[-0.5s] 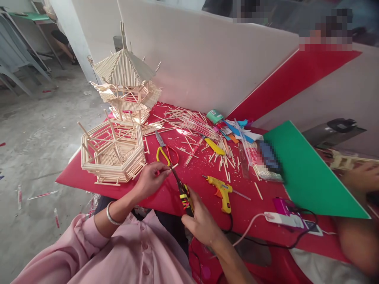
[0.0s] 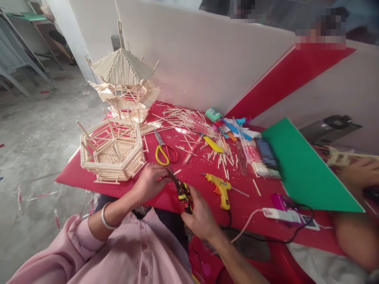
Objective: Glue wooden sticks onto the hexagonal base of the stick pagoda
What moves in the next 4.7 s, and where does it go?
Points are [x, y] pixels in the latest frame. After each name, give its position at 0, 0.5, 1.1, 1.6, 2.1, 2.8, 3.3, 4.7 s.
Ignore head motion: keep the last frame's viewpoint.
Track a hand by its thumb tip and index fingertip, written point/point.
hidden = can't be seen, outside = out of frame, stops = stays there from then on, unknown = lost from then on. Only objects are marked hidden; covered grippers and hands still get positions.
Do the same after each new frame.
black and yellow cutting pliers: [182, 192] [183, 194] [190, 202] [176, 190] [169, 193] stops
yellow hot glue gun: [220, 187] [220, 187] [220, 187] [220, 187] [220, 187] [220, 187] [220, 187] [197, 178]
thin wooden stick: [166, 177] [166, 179] [165, 178] [149, 180] [96, 169] [95, 164] [97, 167] hidden
left hand: [171, 175]/[170, 181] [168, 179]/[169, 185] [171, 175]/[169, 180] [143, 184]/[145, 185] [88, 175]/[85, 171] [83, 165]/[86, 160] [79, 168]/[98, 168] [79, 158]/[94, 168]
right hand: [185, 210]/[181, 184] [187, 210]/[184, 184] [191, 222]/[181, 208] [172, 191]/[174, 183] [111, 170]/[110, 168] [107, 165]/[101, 163] [104, 171]/[95, 168] [187, 193]/[194, 187]

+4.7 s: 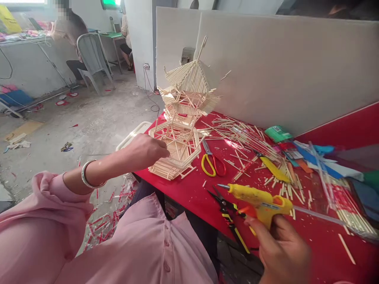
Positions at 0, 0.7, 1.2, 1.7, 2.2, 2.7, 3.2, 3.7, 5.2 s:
yellow hot glue gun: [261, 202] [248, 198] [183, 164] [181, 162] [186, 163] [214, 177] [213, 176] [276, 208] [252, 206]
thin wooden stick: hidden hidden [142, 150] [149, 150] [159, 151] [174, 159] [176, 160] [176, 162] [162, 158]
left hand: [154, 148]/[160, 159] [164, 153]/[170, 160] [139, 151]/[142, 151] [145, 148]/[148, 150] [157, 152]/[160, 153] [161, 156]/[169, 157] [157, 155]/[166, 160] [152, 158]/[161, 162] [163, 158]/[159, 169]
right hand: [247, 215]/[253, 211] [235, 210]/[237, 207] [182, 168]/[194, 157] [181, 168]/[189, 162] [186, 171]/[195, 160] [210, 184]/[221, 170] [209, 181]/[220, 171] [265, 208]/[263, 219] [172, 148]/[180, 149]

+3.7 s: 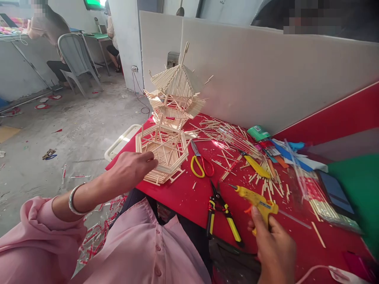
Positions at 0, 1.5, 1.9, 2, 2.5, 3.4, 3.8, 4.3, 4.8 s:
yellow hot glue gun: [258, 204] [242, 209] stops
thin wooden stick: [163, 167] [149, 165] stops
left hand: [138, 165]/[148, 169] [149, 165]/[147, 175] [148, 163]/[146, 175] [149, 164]/[147, 175] [149, 164]/[149, 175] [149, 163]/[148, 176] [149, 164]/[148, 177] [150, 164]/[148, 177] [149, 165]/[152, 170]
right hand: [248, 206]/[248, 216] [158, 154]/[166, 155] [157, 161]/[161, 164] [157, 162]/[161, 165] [157, 163]/[157, 166] [157, 163]/[158, 165] stops

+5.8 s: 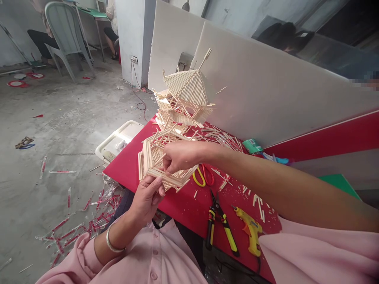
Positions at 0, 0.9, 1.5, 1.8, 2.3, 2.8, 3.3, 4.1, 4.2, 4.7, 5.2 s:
left hand: [163, 177]/[161, 183] [164, 177]/[161, 184] [163, 176]/[164, 172] [163, 177]/[164, 172] [163, 177]/[164, 174] [163, 177]/[164, 173] [163, 177]/[164, 174] [164, 177]/[163, 178] [164, 177]/[163, 176] stops
right hand: [170, 173]/[176, 173] [175, 174]/[177, 176] [176, 173]/[181, 172] [175, 174]/[181, 174] [175, 174]/[178, 177] [177, 173]/[178, 175] [177, 174]/[180, 176] [179, 175]/[182, 175] stops

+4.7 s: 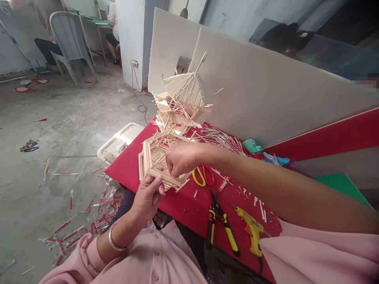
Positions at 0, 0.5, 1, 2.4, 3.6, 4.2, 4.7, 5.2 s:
short wooden stick: hidden hidden hidden [158, 160] [159, 160] [159, 160] [162, 143] hidden
left hand: [162, 177]/[163, 175] [163, 176]/[163, 174] [162, 176]/[163, 173] [161, 176]/[164, 178] [162, 176]/[163, 180] [162, 176]/[163, 180] [162, 176]/[164, 175] [164, 177]/[159, 183]
right hand: [178, 174]/[180, 176] [178, 175]/[182, 176] [178, 173]/[180, 174] [150, 160]/[165, 159] [148, 162]/[160, 159] [147, 162]/[162, 157] [155, 148]/[174, 156] [255, 197]/[244, 192]

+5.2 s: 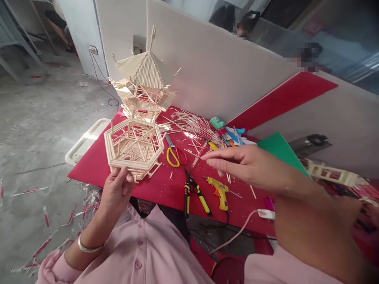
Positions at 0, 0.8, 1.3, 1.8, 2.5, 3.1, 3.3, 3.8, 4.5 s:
thin wooden stick: hidden hidden [197, 161] [152, 185] [133, 166] [133, 163] stops
left hand: [129, 166]/[127, 173] [192, 191]/[188, 190] [194, 178]/[189, 176] [135, 191]/[136, 189] [115, 163]/[107, 152] [116, 160]/[115, 157] [116, 161]/[117, 157] [118, 161]/[121, 159] [111, 162]/[115, 158]
right hand: [207, 163]/[202, 162] [191, 145]/[192, 141] [197, 155]/[194, 154] [167, 183]/[163, 179] [152, 167]/[150, 165] stops

